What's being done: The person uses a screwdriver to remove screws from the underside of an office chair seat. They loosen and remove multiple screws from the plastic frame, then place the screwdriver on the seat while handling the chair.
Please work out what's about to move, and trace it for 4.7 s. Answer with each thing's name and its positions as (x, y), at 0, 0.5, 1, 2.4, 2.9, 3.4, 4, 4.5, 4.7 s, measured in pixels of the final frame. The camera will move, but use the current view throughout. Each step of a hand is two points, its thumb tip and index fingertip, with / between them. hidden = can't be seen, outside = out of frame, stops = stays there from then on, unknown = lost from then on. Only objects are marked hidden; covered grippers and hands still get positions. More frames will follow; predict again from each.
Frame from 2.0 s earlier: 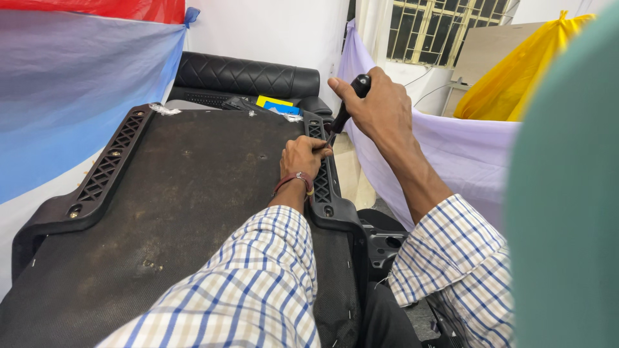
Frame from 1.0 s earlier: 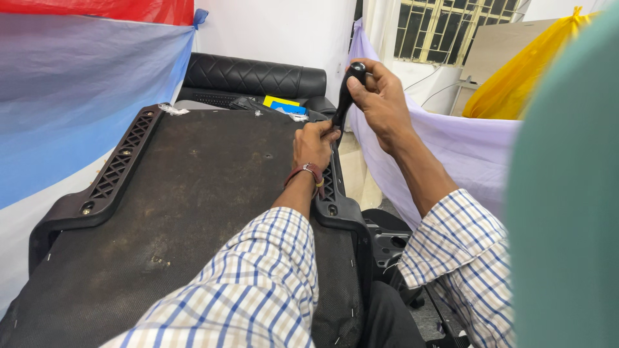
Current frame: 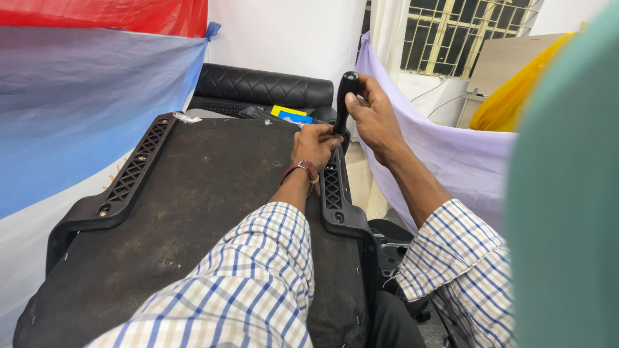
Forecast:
black-handled screwdriver: (343, 107) (346, 110) (342, 110) (348, 104) (353, 105) (355, 108) (353, 112) (357, 110) (357, 108)
left hand: (340, 142)/(340, 130) (339, 144)/(338, 121) (344, 143)/(334, 124) (351, 127)/(346, 110) (352, 128)/(348, 107) (359, 130)/(353, 110) (357, 139)/(344, 120) (359, 137)/(347, 116) (361, 133)/(353, 107)
right hand: (347, 96)/(350, 78) (339, 100)/(359, 81) (338, 99)/(357, 80) (347, 91)/(358, 70) (353, 88)/(367, 69) (352, 92)/(371, 72) (350, 94)/(363, 82) (352, 95)/(370, 78) (355, 96)/(373, 76)

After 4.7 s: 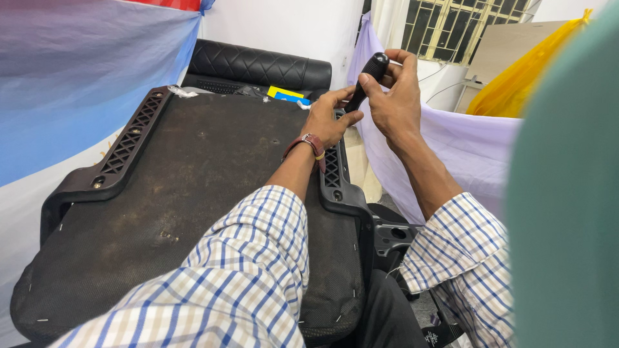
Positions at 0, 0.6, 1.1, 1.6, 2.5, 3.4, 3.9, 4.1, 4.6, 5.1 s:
black-handled screwdriver: (361, 90) (361, 90) (359, 91) (360, 92) (360, 92) (361, 93) (362, 95) (362, 99) (367, 103) (356, 99)
left hand: (363, 116)/(356, 89) (359, 115)/(358, 93) (362, 119)/(356, 98) (358, 115)/(357, 93) (359, 121)/(357, 98) (353, 123)/(355, 101) (351, 127)/(353, 111) (348, 133)/(345, 119) (348, 136)/(344, 123) (351, 136)/(341, 127)
right hand: (360, 76)/(378, 57) (363, 73)/(372, 50) (359, 75)/(372, 51) (368, 77)/(377, 51) (362, 80)/(377, 51) (363, 80)/(378, 50) (359, 83)/(378, 51) (353, 85)/(380, 53) (357, 84)/(380, 57) (351, 91)/(367, 67)

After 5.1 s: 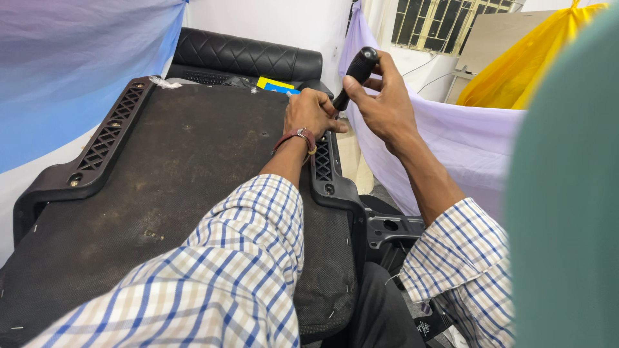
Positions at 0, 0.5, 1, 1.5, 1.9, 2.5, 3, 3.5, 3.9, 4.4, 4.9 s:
black-handled screwdriver: (349, 89) (361, 91) (364, 91) (363, 91) (357, 92) (351, 84) (352, 84) (344, 93) (347, 95) (340, 97) (338, 87)
left hand: (344, 128)/(334, 118) (340, 129)/(341, 116) (329, 133)/(340, 116) (319, 141)/(326, 127) (323, 142)/(321, 135) (334, 119)/(339, 109) (345, 119)/(344, 91) (351, 115)/(344, 88) (341, 116)/(336, 101) (331, 112)/(326, 100) (338, 108)/(331, 93)
right hand: (344, 81)/(361, 56) (359, 80)/(385, 46) (365, 85)/(388, 49) (371, 90)/(391, 42) (357, 82)/(377, 43) (358, 71)/(375, 33) (363, 74)/(367, 34) (344, 83)/(360, 47) (335, 91)/(361, 59) (333, 93)/(354, 63) (333, 83)/(351, 51)

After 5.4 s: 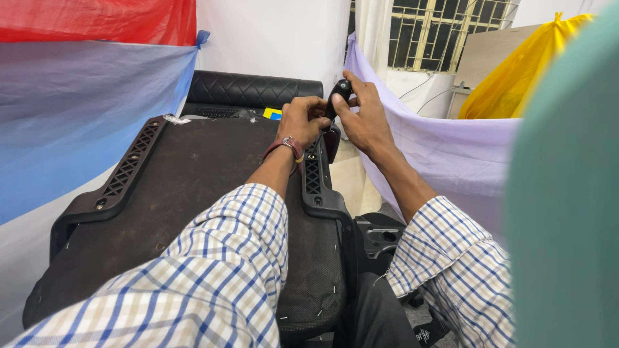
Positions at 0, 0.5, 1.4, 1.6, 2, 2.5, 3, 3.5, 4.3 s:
left hand: (327, 124)/(328, 106) (337, 132)/(330, 115) (338, 125)/(333, 105) (338, 135)/(324, 119) (342, 131)/(337, 112) (351, 131)/(342, 122) (344, 133)/(338, 120) (344, 135)/(336, 122) (347, 134)/(337, 130)
right hand: (334, 99)/(345, 73) (330, 101)/(342, 76) (335, 97)/(333, 70) (330, 96)/(337, 76) (344, 86)/(344, 77) (337, 96)/(344, 84) (337, 93)/(347, 84) (335, 98)/(351, 87) (332, 100)/(347, 91)

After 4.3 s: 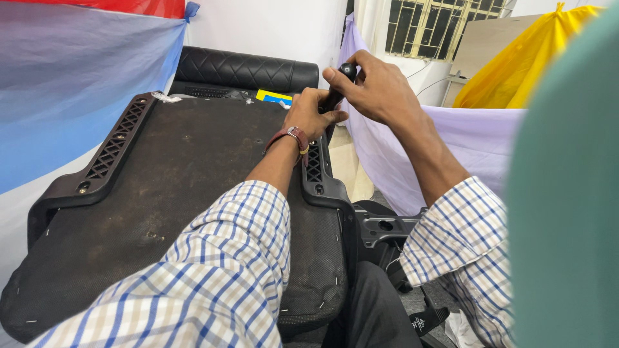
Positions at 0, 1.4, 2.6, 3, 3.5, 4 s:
black-handled screwdriver: (336, 93) (331, 89) (336, 83) stops
left hand: (347, 117)/(336, 112) (336, 122)/(321, 106) (339, 109)/(336, 90) (337, 106)/(332, 86) (339, 106)/(335, 88) (336, 110)/(330, 90)
right hand: (334, 80)/(349, 71) (326, 89)/(340, 37) (331, 86)/(349, 53) (319, 85)/(348, 54) (332, 83)/(353, 52) (336, 79)/(348, 48)

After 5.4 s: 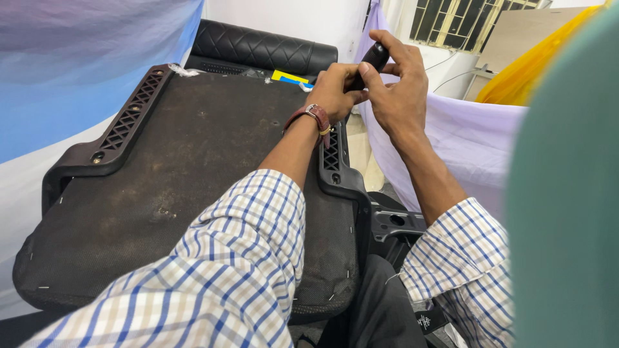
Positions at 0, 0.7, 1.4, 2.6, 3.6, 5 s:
left hand: (370, 96)/(365, 75) (355, 94)/(356, 68) (370, 99)/(370, 71) (368, 107)/(359, 86) (368, 106)/(356, 78) (375, 102)/(363, 83)
right hand: (364, 70)/(373, 30) (373, 76)/(383, 34) (367, 65)/(372, 39) (368, 61)/(393, 47) (365, 64)/(386, 36) (373, 71)/(396, 47)

